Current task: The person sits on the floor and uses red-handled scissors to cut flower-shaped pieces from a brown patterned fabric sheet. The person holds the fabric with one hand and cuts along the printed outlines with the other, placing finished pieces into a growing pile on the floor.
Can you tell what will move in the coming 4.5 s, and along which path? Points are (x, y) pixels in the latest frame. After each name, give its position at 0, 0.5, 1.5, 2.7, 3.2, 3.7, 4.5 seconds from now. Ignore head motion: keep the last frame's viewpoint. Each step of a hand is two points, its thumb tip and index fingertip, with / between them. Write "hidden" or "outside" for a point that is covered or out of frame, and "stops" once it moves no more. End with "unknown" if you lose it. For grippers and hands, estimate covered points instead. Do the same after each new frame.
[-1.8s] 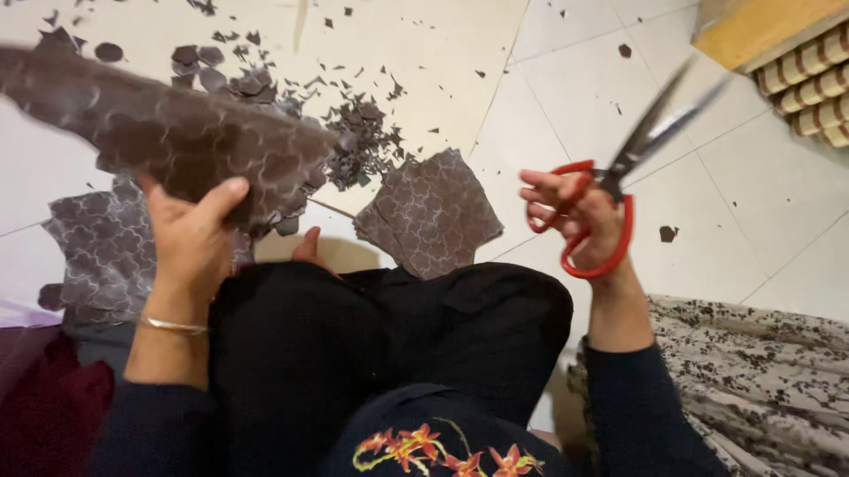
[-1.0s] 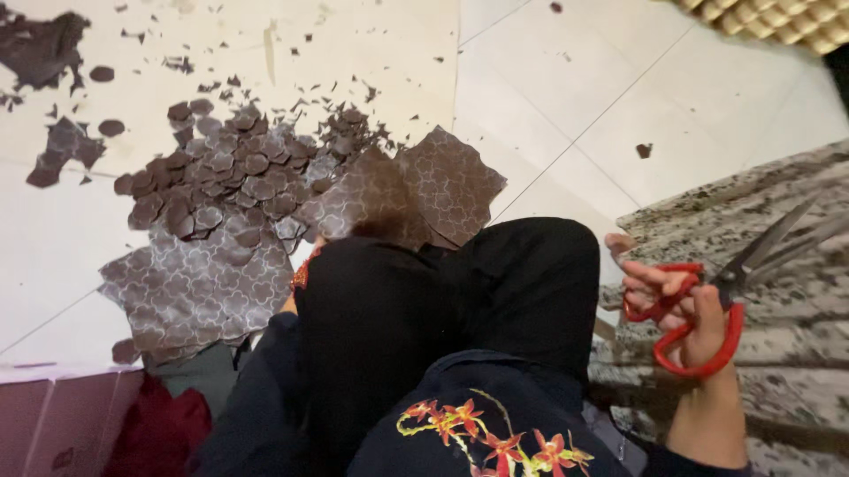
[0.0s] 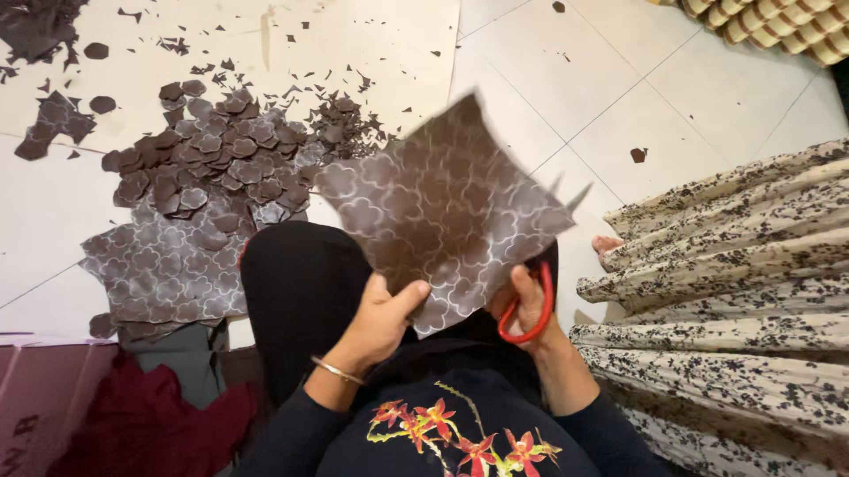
red-handled scissors: (537, 272) (577, 249) (577, 247) (504, 328) stops
brown flower-patterned fabric sheet: (444, 212) (458, 193) (480, 182) (459, 193) (453, 198) stops
left hand: (423, 284)/(422, 246) (419, 258)/(409, 206) (448, 253)/(442, 211) (475, 269)/(472, 234) (477, 279)/(473, 237) (480, 276)/(470, 237) (484, 282)/(472, 239)
right hand: (518, 267)/(497, 261) (517, 255)/(532, 249) (531, 258)/(536, 251) (507, 360)/(492, 348) (509, 367)/(496, 358) (513, 360)/(491, 352) (520, 366)/(498, 358)

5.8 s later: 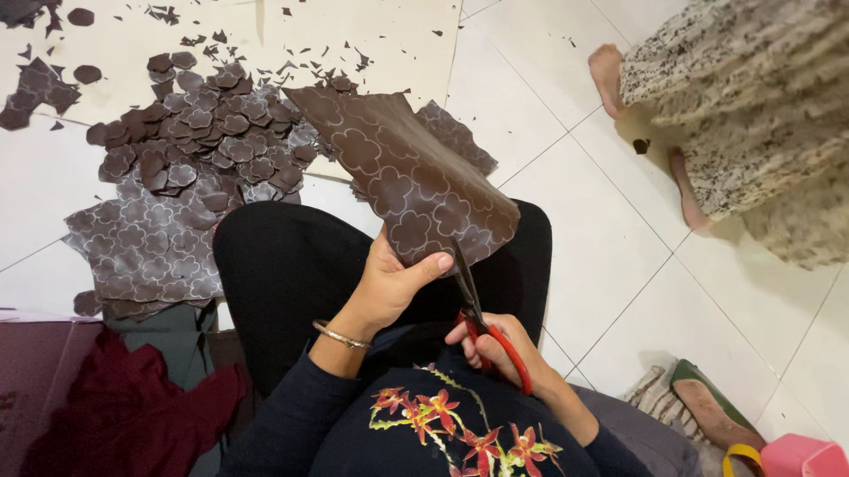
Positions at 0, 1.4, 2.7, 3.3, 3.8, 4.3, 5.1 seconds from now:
red-handled scissors: (475, 318) (454, 351) (495, 344) (500, 332) (503, 330) (508, 336) (515, 344)
brown flower-patterned fabric sheet: (409, 178) (400, 207) (429, 211) (436, 197) (440, 195) (449, 203) (464, 215)
left hand: (445, 260)/(433, 214) (426, 297)/(427, 256) (462, 298)/(457, 258) (468, 289)/(462, 249) (468, 288)/(465, 242) (472, 297)/(472, 245) (484, 306)/(487, 267)
right hand: (477, 337)/(457, 341) (448, 381)/(439, 369) (505, 372)/(485, 368) (510, 366)/(498, 362) (512, 365)/(510, 362) (536, 366)/(507, 370) (540, 379)/(509, 367)

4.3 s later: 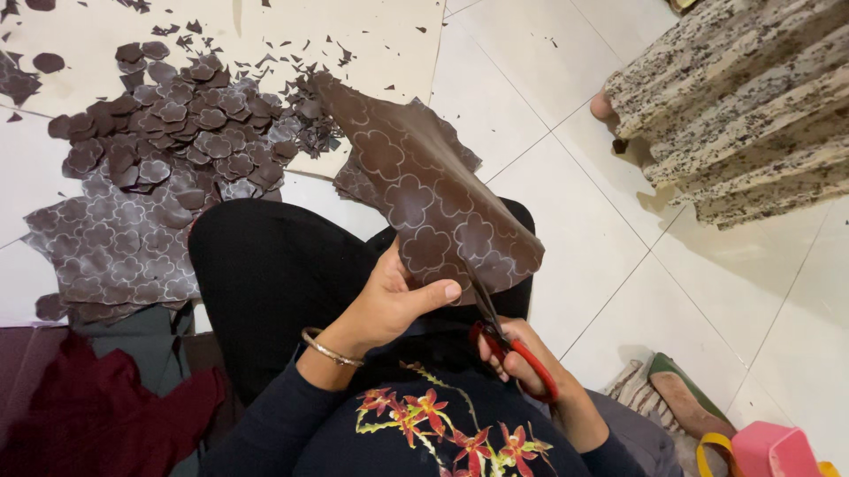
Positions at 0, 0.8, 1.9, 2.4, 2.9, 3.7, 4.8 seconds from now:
red-handled scissors: (491, 327) (498, 335) (516, 340) (522, 347) (513, 343) (502, 333) (509, 341)
brown flower-patterned fabric sheet: (427, 192) (443, 204) (454, 209) (459, 218) stops
left hand: (452, 290)/(452, 236) (465, 299)/(467, 258) (464, 312)/(473, 253) (465, 320)/(478, 255) (465, 316)/(476, 250) (471, 313)/(473, 253) (469, 301)/(472, 242)
right hand: (518, 358)/(490, 361) (523, 370)/(492, 358) (529, 377)/(522, 359) (549, 382)/(524, 366) (530, 377)/(518, 368) (523, 372)/(508, 368) (536, 372)/(503, 373)

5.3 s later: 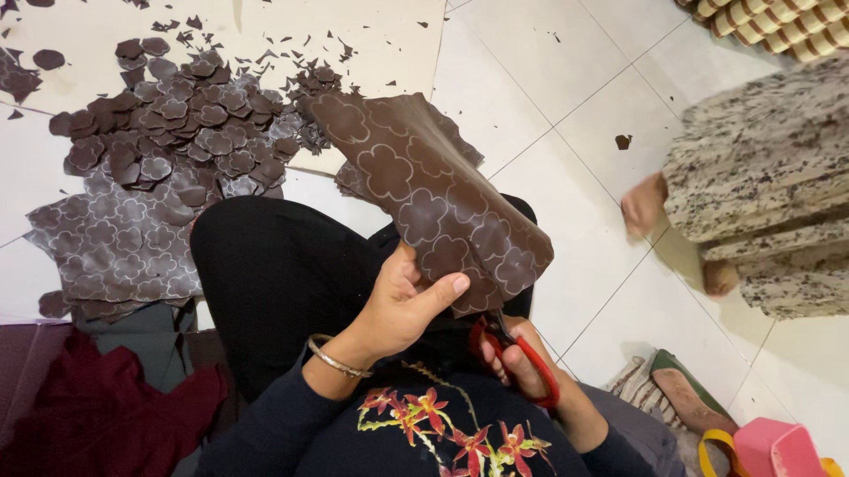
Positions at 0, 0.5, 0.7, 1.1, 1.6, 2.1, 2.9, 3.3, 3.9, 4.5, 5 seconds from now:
red-handled scissors: (497, 325) (497, 324) (495, 325) (499, 329) (506, 331) (504, 314) (520, 347) (538, 326) (508, 328) (505, 328) (505, 321)
brown flower-patterned fabric sheet: (432, 196) (433, 194) (433, 191) (442, 200) (449, 206) (457, 212) (407, 181) (429, 190) (464, 196) (464, 198) (453, 205)
left hand: (461, 280)/(461, 224) (464, 282)/(463, 226) (465, 281)/(464, 229) (470, 289)/(474, 240) (470, 293)/(476, 237) (468, 280)/(470, 222) (418, 241)/(423, 208) (434, 261)/(447, 222) (446, 283)/(466, 230) (448, 285)/(470, 225) (452, 275)/(424, 208)
right hand: (521, 356)/(494, 357) (521, 349)/(490, 354) (514, 349)/(489, 352) (523, 346)/(487, 352) (528, 347)/(500, 350) (511, 352)/(499, 338) (577, 376)/(521, 367) (568, 359)/(529, 350) (541, 364)/(512, 361) (537, 367)/(507, 359) (533, 366)/(510, 353)

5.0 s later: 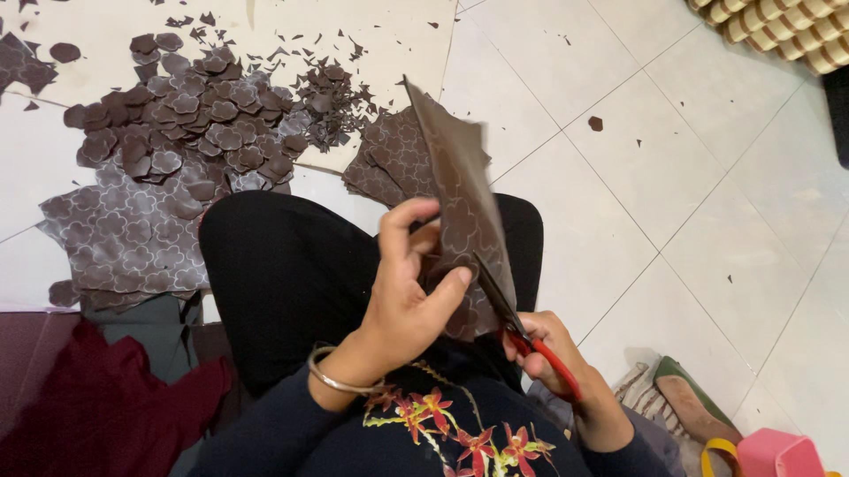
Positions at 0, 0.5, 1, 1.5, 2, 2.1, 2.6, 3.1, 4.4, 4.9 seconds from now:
red-handled scissors: (512, 323) (512, 324) (512, 329) (513, 325) (517, 333) (517, 333) (523, 330) (526, 327) (535, 316) (536, 315)
brown flower-patterned fabric sheet: (464, 205) (474, 195) (484, 196) (490, 197) (506, 195) (506, 196) (509, 196) (513, 195) (519, 207) (523, 203)
left hand: (462, 275)/(436, 208) (459, 267)/(468, 200) (467, 277)/(472, 202) (463, 279)/(472, 200) (469, 288)/(483, 209) (467, 288)/(482, 209) (468, 292)/(484, 211) (470, 292)/(490, 209) (459, 298)/(502, 214) (455, 292)/(498, 214)
right hand: (541, 369)/(517, 356) (542, 362)/(514, 358) (544, 363)/(509, 361) (542, 363)/(519, 354) (555, 364)/(516, 365) (556, 364)/(519, 365) (564, 360)/(532, 357) (556, 355)/(514, 345) (576, 357)/(543, 341) (566, 354)/(549, 338)

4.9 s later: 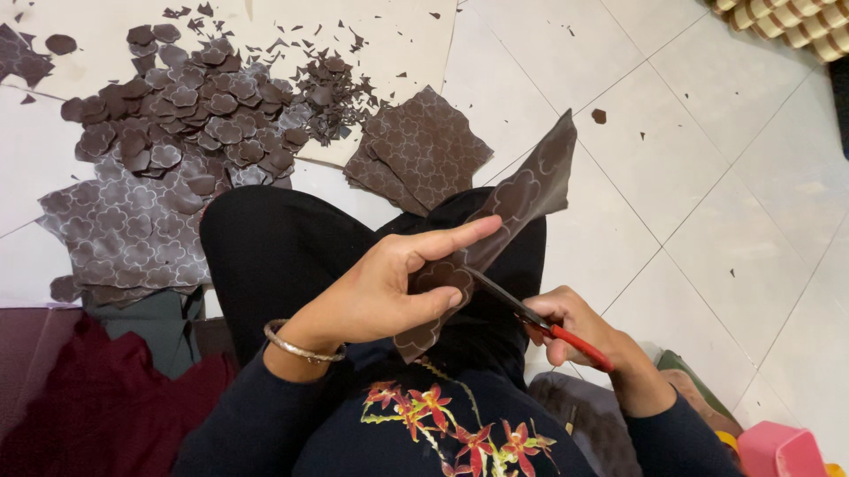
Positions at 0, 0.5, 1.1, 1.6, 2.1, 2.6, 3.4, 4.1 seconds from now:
red-handled scissors: (533, 318) (533, 319) (525, 316) (511, 318) (505, 310) (502, 304) (517, 257) (505, 276)
brown flower-patterned fabric sheet: (520, 209) (514, 212) (512, 239) (522, 252) (516, 248) (521, 256) (433, 196) (433, 196)
small brown flower-patterned fabric piece: hidden hidden hidden hidden hidden hidden (460, 250) (428, 225)
left hand: (451, 299)/(495, 219) (455, 297)/(497, 219) (461, 300)/(490, 206) (468, 305)/(445, 169) (462, 289)/(436, 165) (463, 290)/(435, 170) (464, 227)/(455, 188) (454, 235)/(456, 214)
right hand: (564, 359)/(546, 340) (574, 358)/(544, 350) (572, 351)/(530, 349) (555, 347)/(508, 355) (540, 328)/(515, 345) (548, 322)/(508, 341) (483, 276)/(486, 271) (495, 308)/(464, 285)

